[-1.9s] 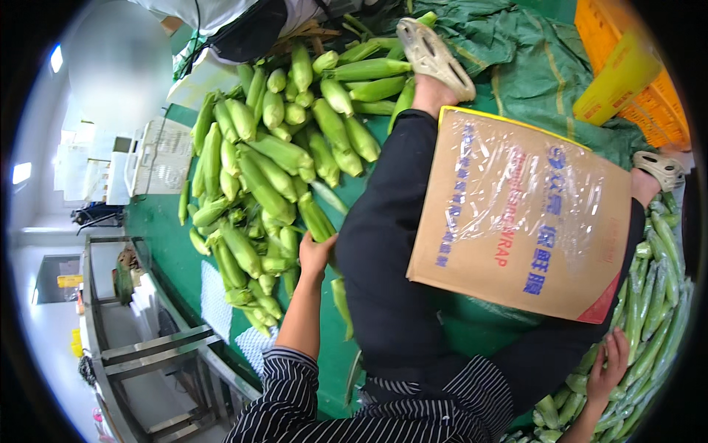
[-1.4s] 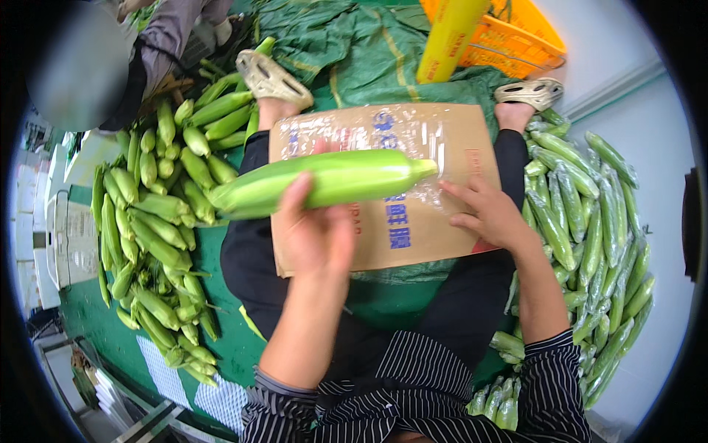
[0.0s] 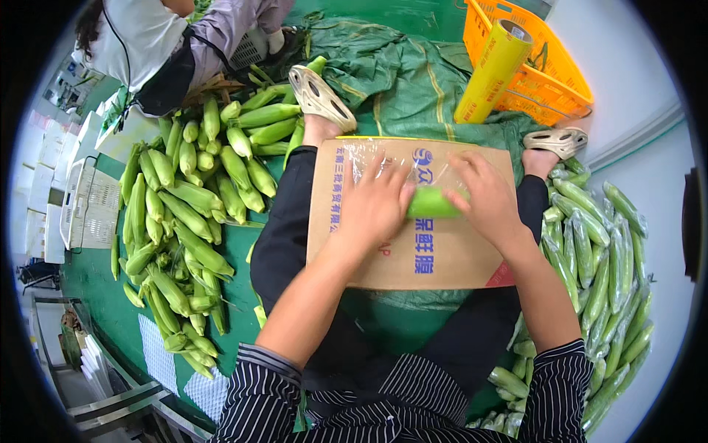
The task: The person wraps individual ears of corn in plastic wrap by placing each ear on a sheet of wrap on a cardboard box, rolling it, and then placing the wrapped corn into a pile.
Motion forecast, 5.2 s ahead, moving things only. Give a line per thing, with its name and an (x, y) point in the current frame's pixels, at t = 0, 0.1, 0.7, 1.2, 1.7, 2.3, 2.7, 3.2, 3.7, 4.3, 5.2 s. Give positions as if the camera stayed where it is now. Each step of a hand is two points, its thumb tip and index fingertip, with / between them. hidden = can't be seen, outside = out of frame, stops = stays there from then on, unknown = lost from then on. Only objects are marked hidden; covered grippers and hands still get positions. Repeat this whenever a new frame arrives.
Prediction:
ear of corn: (420, 202) (412, 192) (405, 216) (419, 353) (388, 376) (643, 292) (614, 273) stops
ear of corn: hidden hidden hidden hidden hidden hidden hidden (446, 205) (410, 204) (404, 265) (423, 228)
clear plastic wrap sheet: (409, 172) (406, 162) (416, 176) (406, 206) (428, 208) (428, 208) (428, 208) (440, 193) (428, 188) (415, 208) (412, 181)
left hand: (406, 198)/(401, 177) (400, 165)/(393, 143) (418, 223)/(431, 203) (414, 355)/(424, 337) (339, 372)/(331, 364) (256, 315)/(239, 304) (284, 345)/(265, 335) (430, 227)/(452, 182) (401, 254)/(393, 215) (358, 253)/(357, 233) (402, 243)/(404, 216)
right hand: (441, 229)/(443, 188) (434, 193)/(442, 152) (425, 246)/(418, 223) (417, 222)/(418, 177) (401, 369)/(400, 352) (623, 312)/(642, 304) (589, 289)/(598, 280) (477, 251)/(476, 244) (440, 222)/(442, 182) (433, 285)/(428, 247) (404, 218)/(399, 198)

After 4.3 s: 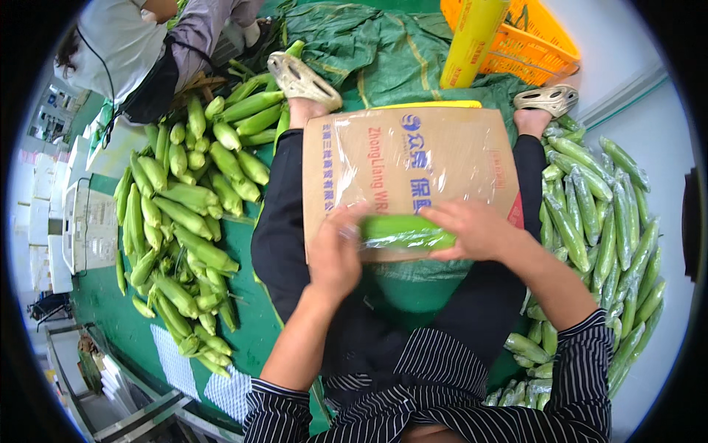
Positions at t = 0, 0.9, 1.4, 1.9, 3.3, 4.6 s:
ear of corn: (404, 233) (400, 201) (410, 294) (381, 360) hidden hidden
clear plastic wrap sheet: (407, 172) (401, 146) (396, 176) (397, 167) stops
left hand: (353, 225)/(350, 205) (398, 210)/(397, 182) (394, 320)/(392, 292) (355, 389)/(372, 350) (259, 263)/(252, 257) (217, 317)/(225, 323)
right hand: (436, 251)/(426, 212) (397, 183)/(391, 165) (378, 183)/(366, 142) (408, 372)/(409, 355) (573, 265)/(574, 251) (479, 285)/(474, 276)

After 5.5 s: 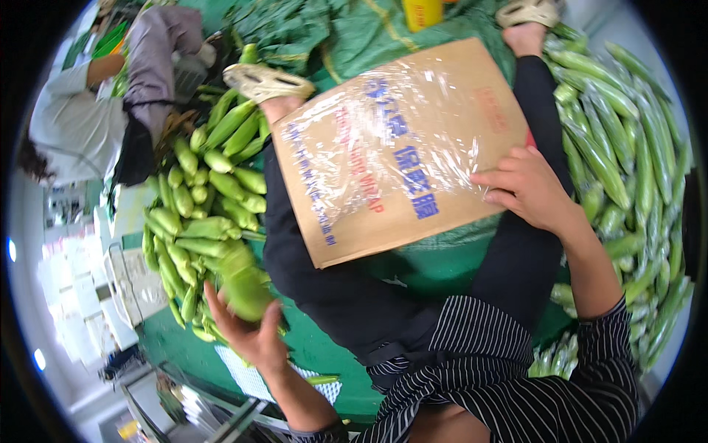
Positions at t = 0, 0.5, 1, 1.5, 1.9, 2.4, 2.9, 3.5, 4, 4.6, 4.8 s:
ear of corn: (243, 282) (413, 131) (374, 143) (328, 130) (395, 184) (484, 272) (464, 357) (545, 204) (623, 51) hidden hidden
clear plastic wrap sheet: (393, 133) (390, 110) (368, 123) (379, 91) (365, 111) (371, 136) (379, 137) stops
left hand: (277, 303)/(220, 286) (408, 162)/(408, 119) (308, 204)/(302, 193) (297, 102)/(278, 79) (340, 181)/(333, 162) (398, 295)/(395, 251) (369, 331)/(369, 300) (470, 276)/(463, 253) (257, 292)/(251, 284) (251, 258)/(244, 284) (239, 263)/(238, 259)
right hand: (493, 200)/(477, 179) (464, 143)/(466, 119) (429, 163)/(414, 117) (350, 146)/(330, 93) (348, 208)/(347, 175) (338, 161)/(319, 122) (434, 320)/(435, 314) (512, 172)/(481, 174) (636, 61)/(639, 61) (593, 126)/(591, 114) (547, 196)/(541, 160)

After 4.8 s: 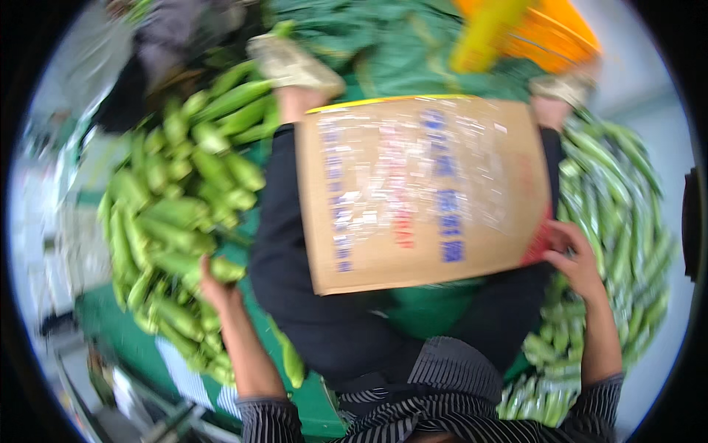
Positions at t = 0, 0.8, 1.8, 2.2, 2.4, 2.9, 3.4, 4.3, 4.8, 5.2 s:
ear of corn: (199, 267) (458, 172) (397, 115) (431, 186) (457, 222) (465, 235) (417, 392) (627, 212) (654, 180) (647, 176)
clear plastic wrap sheet: (415, 172) (414, 142) (417, 114) (421, 138) (429, 142) (405, 141) (402, 149) stops
left hand: (204, 256)/(202, 250) (418, 202)/(430, 146) (347, 67)/(321, 58) (401, 180)/(423, 136) (409, 211)/(432, 181) (417, 257)/(421, 214) (387, 411)/(401, 374) (482, 332)/(486, 292) (252, 316)/(242, 314) (280, 335)/(267, 330)
right hand: (547, 259)/(550, 227) (458, 184)/(470, 159) (410, 150)/(428, 88) (429, 207)/(433, 168) (426, 219)/(429, 198) (415, 160)/(404, 106) (427, 405)/(415, 370) (582, 235)/(614, 220) (646, 203)/(651, 183) (632, 189)/(633, 177)

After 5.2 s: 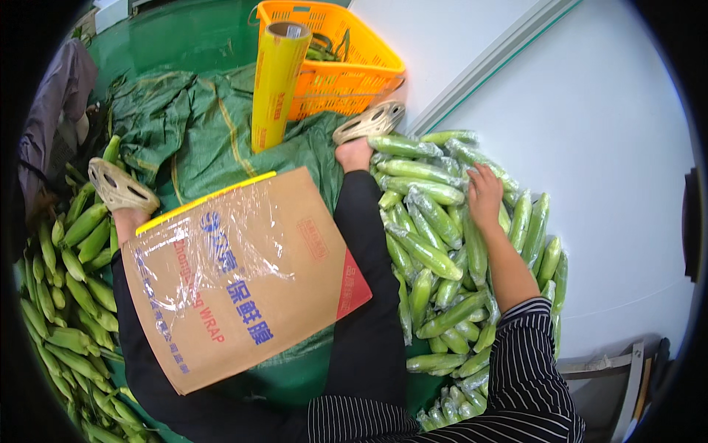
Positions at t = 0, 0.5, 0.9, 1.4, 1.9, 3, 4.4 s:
cardboard box: (243, 277) (243, 277) (243, 277) (243, 277) (243, 277) (245, 269) (256, 263)
ear of corn: hidden (120, 420) (232, 242) (192, 253) (214, 317) (317, 439) (439, 135)
clear plastic wrap sheet: (216, 249) (232, 238) (233, 225) (216, 237) (232, 243) (221, 257) (232, 248)
left hand: (206, 433)/(194, 431) (153, 432)/(120, 424) (224, 267)/(217, 228) (189, 308)/(166, 277) (220, 297)/(203, 270) outside/(293, 421) (208, 369)/(194, 352)
right hand: (472, 184)/(470, 173) (325, 279)/(307, 255) (317, 253)/(313, 245) (256, 254)/(238, 218) (258, 299)/(244, 256) (224, 269)/(208, 227) (442, 167)/(443, 137)

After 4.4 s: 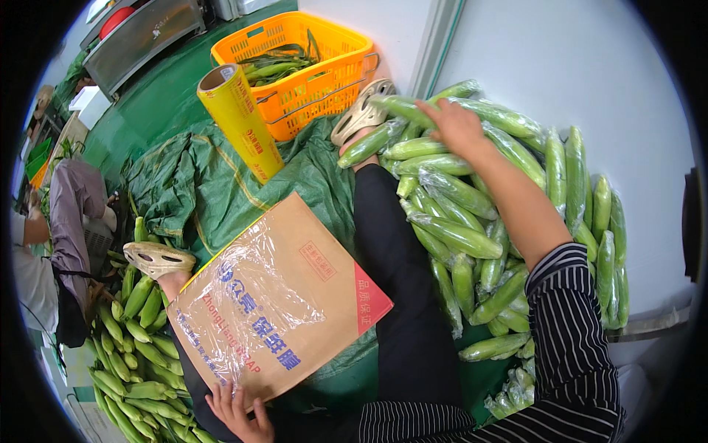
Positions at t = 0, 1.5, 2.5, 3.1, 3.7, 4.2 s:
cardboard box: (277, 299) (272, 301) (287, 277) (263, 311) stops
ear of corn: (407, 110) (393, 112) hidden (392, 117) stops
ear of corn: hidden hidden outside (243, 363) (243, 317) (268, 354)
clear plastic wrap sheet: (249, 293) (249, 293) (249, 293) (249, 293) (235, 288) (241, 305)
left hand: (255, 402)/(238, 390) (257, 396)/(227, 381) outside (254, 403)/(213, 377) (242, 358)/(196, 326) (235, 373)/(220, 360)
right hand: (435, 138)/(424, 106) (409, 128)/(408, 106) (404, 230)/(399, 220) (341, 302)/(317, 281) (271, 311)/(253, 284) (309, 349)/(278, 322)

